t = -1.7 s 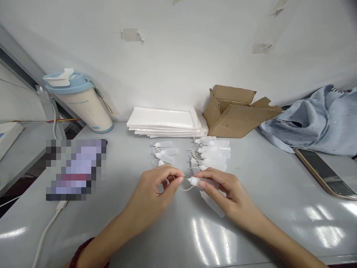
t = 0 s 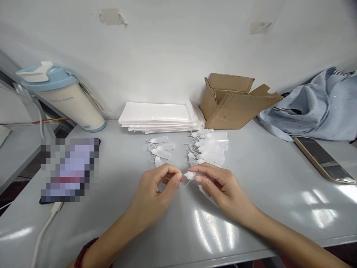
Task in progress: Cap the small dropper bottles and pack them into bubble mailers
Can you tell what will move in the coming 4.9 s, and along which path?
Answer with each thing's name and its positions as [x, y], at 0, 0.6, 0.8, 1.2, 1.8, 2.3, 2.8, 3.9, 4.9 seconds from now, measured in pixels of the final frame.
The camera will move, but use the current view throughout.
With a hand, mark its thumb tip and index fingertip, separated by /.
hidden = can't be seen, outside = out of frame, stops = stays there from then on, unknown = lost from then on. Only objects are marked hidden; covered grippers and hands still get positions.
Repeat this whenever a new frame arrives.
small translucent dropper bottle: [199, 177] [198, 177] [198, 180] [164, 160] [151, 170] [153, 168] stops
small translucent dropper bottle: [208, 194] [208, 194] [208, 194] [208, 194] [209, 194] [206, 188] [207, 187] [206, 195] [206, 201]
left hand: [179, 175]/[181, 184] [182, 174]/[183, 189] [180, 174]/[181, 189] [151, 153]/[150, 164] [153, 158]/[152, 167] [176, 172]/[177, 174] [181, 180]/[180, 194] [185, 183]/[182, 201] [187, 190]/[182, 206]
right hand: [196, 176]/[186, 175] [196, 176]/[186, 174] [195, 180]/[188, 174] [199, 180]/[196, 181] [207, 197]/[216, 196] [199, 189]/[199, 188] [200, 188]/[199, 187] [202, 197]/[196, 193] [197, 202]/[194, 198]

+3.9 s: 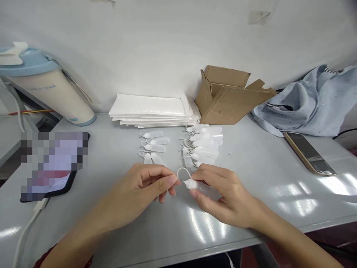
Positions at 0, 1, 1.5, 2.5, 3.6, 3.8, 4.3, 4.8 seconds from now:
small translucent dropper bottle: [200, 188] [199, 194] [198, 181] [201, 178] [153, 150] stops
small translucent dropper bottle: hidden hidden hidden hidden hidden hidden [207, 189] [204, 178]
left hand: [179, 177]/[175, 195] [181, 184]/[175, 200] [175, 172]/[176, 186] [176, 170]/[179, 174] [134, 143]/[131, 134] [146, 153]/[148, 146] [159, 165]/[164, 156] [165, 167]/[171, 153]
right hand: [195, 190]/[190, 187] [191, 196]/[188, 191] [192, 185]/[186, 177] [195, 182]/[188, 175] [203, 160]/[194, 162] [203, 158]/[197, 163] [199, 160]/[194, 158] [195, 170]/[190, 168]

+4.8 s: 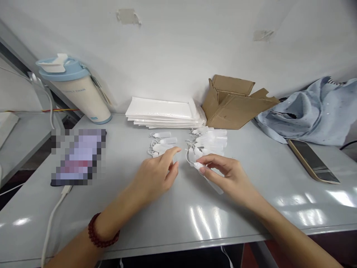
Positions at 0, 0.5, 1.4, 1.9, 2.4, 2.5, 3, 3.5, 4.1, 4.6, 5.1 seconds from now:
small translucent dropper bottle: [209, 176] [207, 179] [207, 177] [207, 176] [207, 177] [208, 176] [208, 177] [207, 179] [207, 177] [204, 168] [201, 168]
left hand: [174, 165]/[180, 152] [181, 161]/[182, 172] [185, 167]/[189, 175] [186, 166]/[190, 172] [186, 167]/[191, 175] [186, 166]/[191, 173] [187, 168]/[190, 177] [188, 178]/[187, 192] [188, 180]/[191, 184] [184, 170]/[184, 179] [182, 170]/[183, 179]
right hand: [201, 168]/[196, 166] [199, 174]/[195, 172] [199, 170]/[194, 169] [200, 170]/[195, 169] [201, 170]/[195, 169] [201, 169]/[196, 168] [201, 170]/[195, 169] [203, 181]/[195, 180] [204, 180]/[197, 178] [198, 169]/[198, 168] [199, 164]/[196, 169]

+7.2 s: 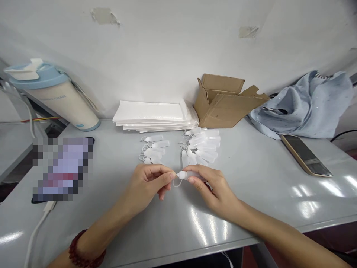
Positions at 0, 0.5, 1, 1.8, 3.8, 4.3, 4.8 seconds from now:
small translucent dropper bottle: [191, 176] [193, 173] [193, 175] [156, 153] hidden hidden hidden
small translucent dropper bottle: hidden hidden hidden [209, 188] [212, 193] [202, 191] [187, 184]
left hand: [177, 173]/[173, 188] [174, 166]/[175, 179] [177, 173]/[175, 186] [147, 146]/[148, 145] outside [172, 165]/[167, 175] [160, 152]/[169, 165]
right hand: [190, 178]/[181, 175] [193, 172]/[184, 172] [190, 175]/[182, 177] [198, 183]/[214, 188] [161, 223]/[171, 229] [200, 193]/[204, 188] [182, 186]/[189, 187]

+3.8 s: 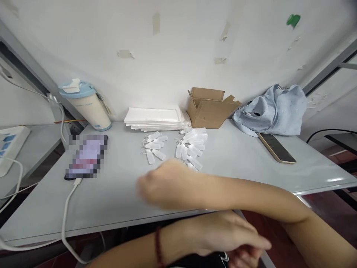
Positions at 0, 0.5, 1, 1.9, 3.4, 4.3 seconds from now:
small translucent dropper bottle: [194, 162] [191, 171] [178, 159] [182, 159] [182, 161] [182, 162]
left hand: [241, 234]/[234, 240] [168, 150]/[165, 158] [160, 140]/[166, 150] [169, 147]/[170, 155] [170, 153]/[170, 161] [170, 154]/[171, 161]
right hand: [160, 181]/[167, 185] [190, 174]/[194, 171] [175, 163]/[180, 164] [178, 162]/[177, 163] [176, 163]/[175, 160] [176, 163]/[174, 160]

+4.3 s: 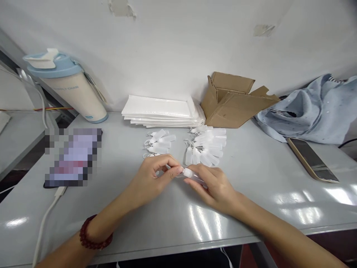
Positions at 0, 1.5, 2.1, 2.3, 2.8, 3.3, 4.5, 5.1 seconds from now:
small translucent dropper bottle: [196, 177] [172, 156] hidden hidden hidden hidden hidden hidden
small translucent dropper bottle: hidden [201, 158] [206, 159] [205, 160] [206, 156] [202, 164] [198, 168] [198, 167]
small translucent dropper bottle: hidden hidden [191, 162] [190, 162] [193, 172] stops
left hand: [182, 168]/[182, 177] [149, 140]/[152, 137] [174, 155]/[175, 153] [180, 160]/[181, 161] [179, 162]/[179, 171] [179, 159]/[182, 169] [182, 165]/[181, 178] [180, 162]/[180, 174]
right hand: [189, 181]/[186, 174] [192, 166]/[191, 162] [198, 160]/[200, 159] [198, 162]/[201, 158] [210, 157]/[195, 157] [197, 167]/[190, 157] [198, 170]/[187, 163] [194, 169]/[187, 161]

